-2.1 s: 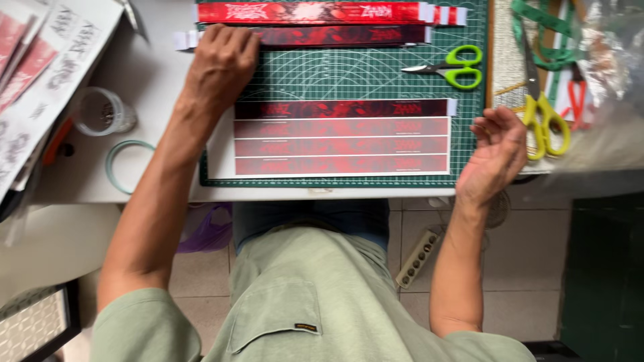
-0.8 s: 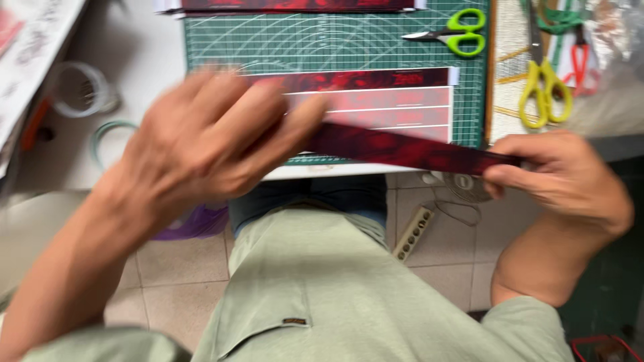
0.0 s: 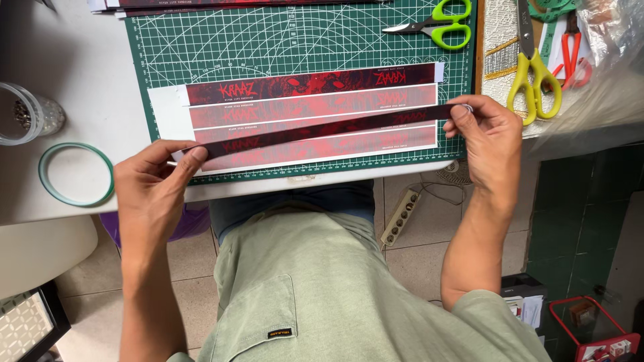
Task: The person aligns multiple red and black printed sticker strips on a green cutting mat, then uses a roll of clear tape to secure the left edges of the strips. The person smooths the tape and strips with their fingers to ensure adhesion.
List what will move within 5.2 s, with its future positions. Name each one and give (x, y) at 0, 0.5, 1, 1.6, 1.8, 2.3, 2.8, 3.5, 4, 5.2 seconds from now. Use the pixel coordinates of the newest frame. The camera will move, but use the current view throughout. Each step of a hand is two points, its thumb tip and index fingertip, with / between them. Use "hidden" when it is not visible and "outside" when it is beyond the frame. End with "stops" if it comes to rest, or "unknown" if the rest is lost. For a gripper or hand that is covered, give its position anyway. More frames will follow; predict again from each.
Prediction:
red and black KRAAZ printed strip: (317, 129) (314, 98) (312, 87) (313, 84) (314, 81) (312, 81) (312, 74) (311, 66) (310, 59) (322, 48)
left hand: (203, 152)/(203, 146) (192, 104)/(188, 99) (189, 92)/(184, 86) (191, 90)/(187, 81) (194, 85)/(189, 77) (191, 85)/(190, 82) (190, 84)/(187, 78) (189, 75)/(187, 68) (185, 68)/(183, 61) (188, 53)/(176, 36)
right hand: (454, 106)/(451, 101) (438, 81)/(444, 75) (434, 74)/(441, 68) (431, 73)/(447, 63) (431, 70)/(446, 60) (432, 72)/(449, 60) (433, 65)/(454, 51) (431, 58)/(451, 43) (431, 52)/(453, 38) (440, 48)/(445, 41)

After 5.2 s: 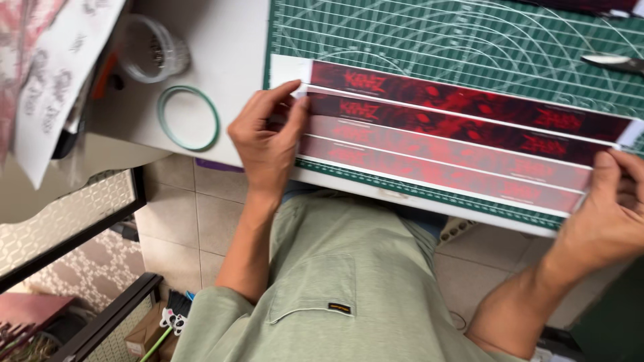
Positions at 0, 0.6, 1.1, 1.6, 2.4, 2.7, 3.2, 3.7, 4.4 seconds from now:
red and black KRAAZ printed strip: (448, 126) (442, 117) (442, 116) (439, 114) (418, 130) (412, 134) (415, 121) (417, 116) (408, 116)
left hand: (303, 100)/(297, 82) (294, 84)/(287, 67) (296, 81)/(289, 64) (295, 82)/(288, 66) (280, 105)/(272, 89) (277, 113)/(278, 113) (275, 99)/(277, 101) (274, 92)/(273, 97) (352, 2)/outside
right hand: (598, 158)/(610, 154) (597, 154)/(603, 148) (601, 150)/(611, 143) (600, 148)/(608, 142) (571, 168)/(579, 164) (574, 178)/(585, 175) (575, 162)/(585, 159) (588, 156)/(593, 154) (624, 203)/(632, 196)

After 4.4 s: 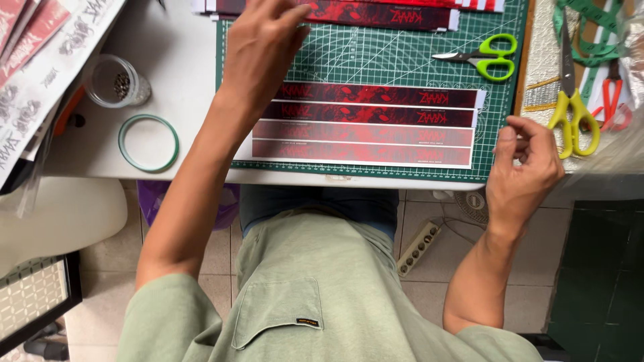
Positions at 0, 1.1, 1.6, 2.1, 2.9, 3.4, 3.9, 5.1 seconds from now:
red and black KRAAZ printed strip: (342, 13) (356, 4) (360, 253) (370, 198) (353, 130) (348, 128) (351, 122) (367, 122)
left hand: (301, 26)/(304, 8) (352, 2)/outside (335, 259)/(363, 228) (278, 204)/(293, 196) (234, 120)/(233, 111) (233, 117)/(231, 110) (242, 114)/(239, 107) (248, 111)/(243, 105)
right hand: (507, 131)/(510, 125) (469, 150)/(472, 144) (427, 269)/(422, 254) (482, 219)/(481, 209) (476, 131)/(479, 126) (473, 134)/(480, 129) (469, 123)/(476, 117) (477, 132)/(494, 122)

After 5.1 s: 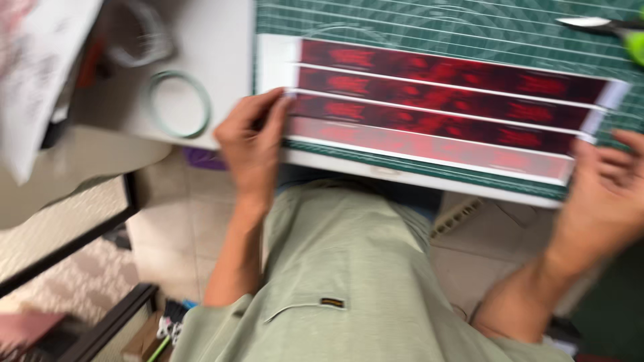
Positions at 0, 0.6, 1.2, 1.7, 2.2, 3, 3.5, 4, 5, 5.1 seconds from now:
red and black KRAAZ printed strip: (431, 123) (427, 119) (426, 120) (425, 122) (417, 130) stops
left hand: (285, 100)/(280, 92) (283, 93)/(278, 82) (283, 95)/(280, 85) (283, 96)/(278, 86) (281, 108)/(273, 108) (371, 169)/(362, 149) (434, 229)/(438, 153) stops
right hand: (576, 149)/(608, 141) (579, 160)/(603, 143) (575, 160)/(597, 146) (571, 159)/(594, 144) (566, 153)/(598, 136) (561, 173)/(556, 168) (562, 171)/(559, 162) (562, 167)/(557, 160) (561, 164)/(557, 160) (563, 169)/(558, 160)

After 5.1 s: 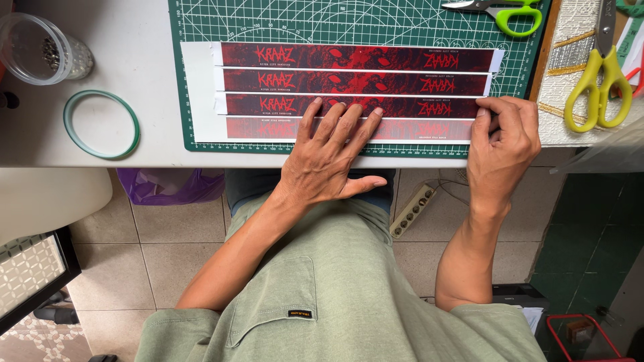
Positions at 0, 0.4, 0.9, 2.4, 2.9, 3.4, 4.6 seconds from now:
red and black KRAAZ printed strip: hidden hidden hidden hidden outside outside (347, 205)
right hand: (487, 112)/(481, 104) (487, 112)/(481, 105) (495, 116)/(494, 106) (514, 147)/(516, 139) (515, 151)/(515, 142) (514, 163)/(516, 157) (481, 206)/(478, 197)

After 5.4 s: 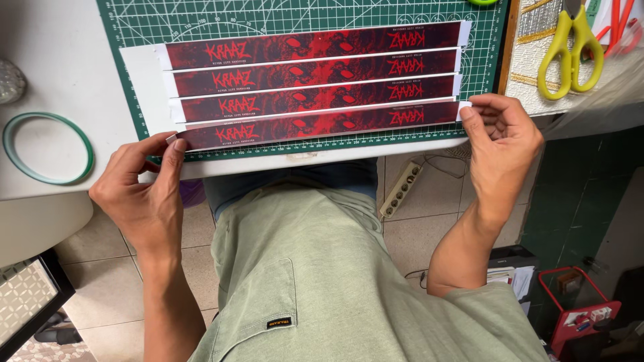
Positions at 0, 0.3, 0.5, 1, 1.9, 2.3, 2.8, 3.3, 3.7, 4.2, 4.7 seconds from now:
red and black KRAAZ printed strip: (322, 125) (319, 122) (318, 121) (317, 119) (319, 118) (318, 119) (332, 109) (331, 104) (331, 104) (333, 105) (329, 109)
left hand: (180, 137)/(171, 132) (179, 137)/(176, 132) (180, 136)/(177, 131) (183, 137)/(175, 131) (189, 130)/(181, 125) (189, 131)/(181, 127) (190, 122)/(181, 112) (187, 115)/(174, 101) (190, 113)/(164, 92) (192, 116)/(165, 95) (192, 120)/(162, 96)
right hand: (463, 106)/(475, 97) (457, 104)/(465, 97) (455, 102)/(465, 95) (451, 104)/(465, 91) (453, 103)/(474, 88) (453, 103)/(475, 88) (458, 97)/(481, 82) (465, 97)/(480, 79) (469, 97)/(483, 79) stops

